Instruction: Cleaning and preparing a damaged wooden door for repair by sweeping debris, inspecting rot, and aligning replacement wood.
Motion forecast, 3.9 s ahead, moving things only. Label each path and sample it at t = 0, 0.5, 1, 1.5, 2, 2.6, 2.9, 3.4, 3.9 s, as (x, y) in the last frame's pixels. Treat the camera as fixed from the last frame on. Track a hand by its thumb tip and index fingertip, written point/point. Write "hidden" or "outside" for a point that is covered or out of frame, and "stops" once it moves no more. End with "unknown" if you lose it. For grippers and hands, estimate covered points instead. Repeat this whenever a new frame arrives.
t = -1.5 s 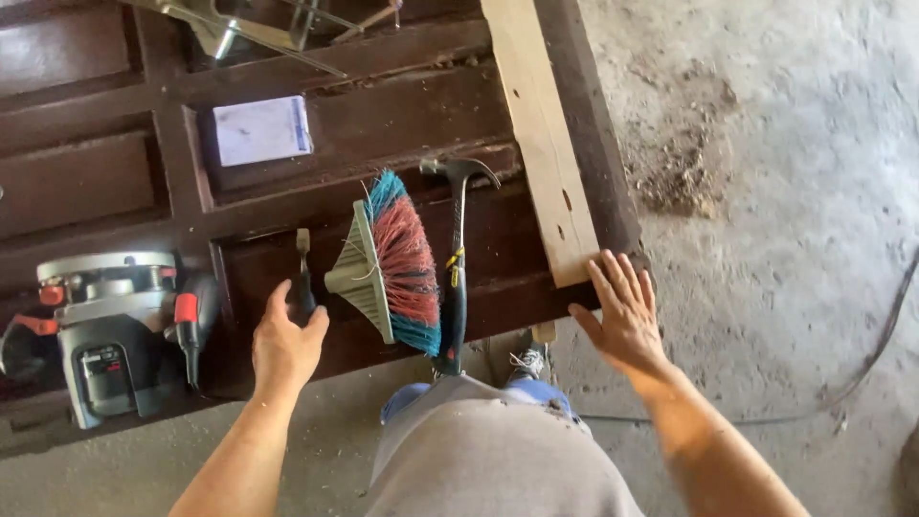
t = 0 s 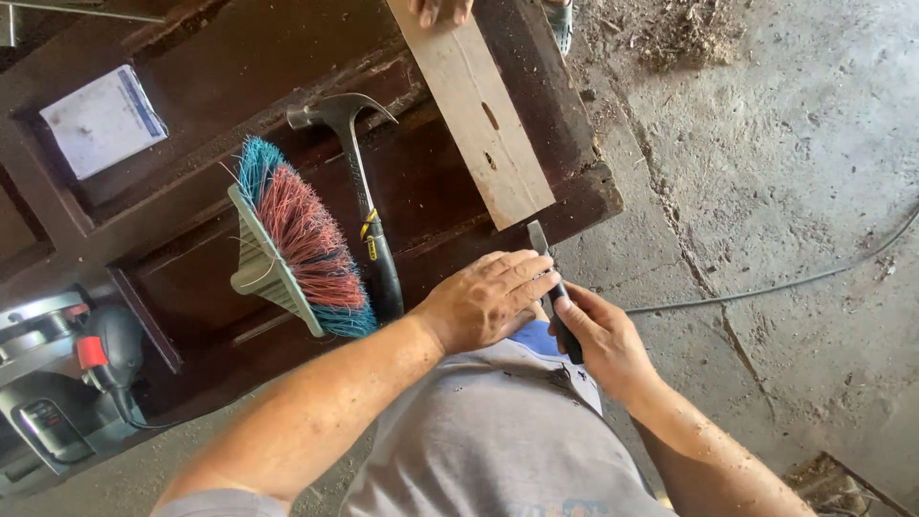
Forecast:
black-handled chisel: (556, 292) (567, 279) (564, 274) (563, 277) (561, 276) stops
left hand: (535, 314)/(559, 274) (536, 290)/(560, 258) (537, 283)/(554, 248) stops
right hand: (560, 299)/(550, 284) (574, 307)/(577, 269) stops

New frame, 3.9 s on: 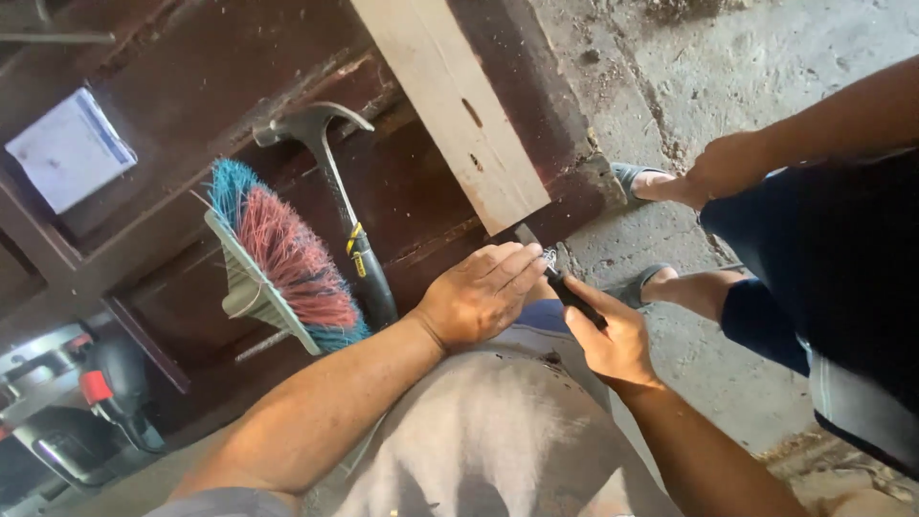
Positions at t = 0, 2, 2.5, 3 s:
black-handled chisel: (559, 283) (573, 300) (542, 290) (502, 278)
light wooden plank: (445, 95) outside (259, 38) outside
left hand: (526, 294)/(549, 265) (448, 206)/(453, 196) (332, 329)/(368, 244) (171, 428)/(185, 396)
right hand: (569, 308)/(568, 277) (577, 329)/(580, 289) unknown

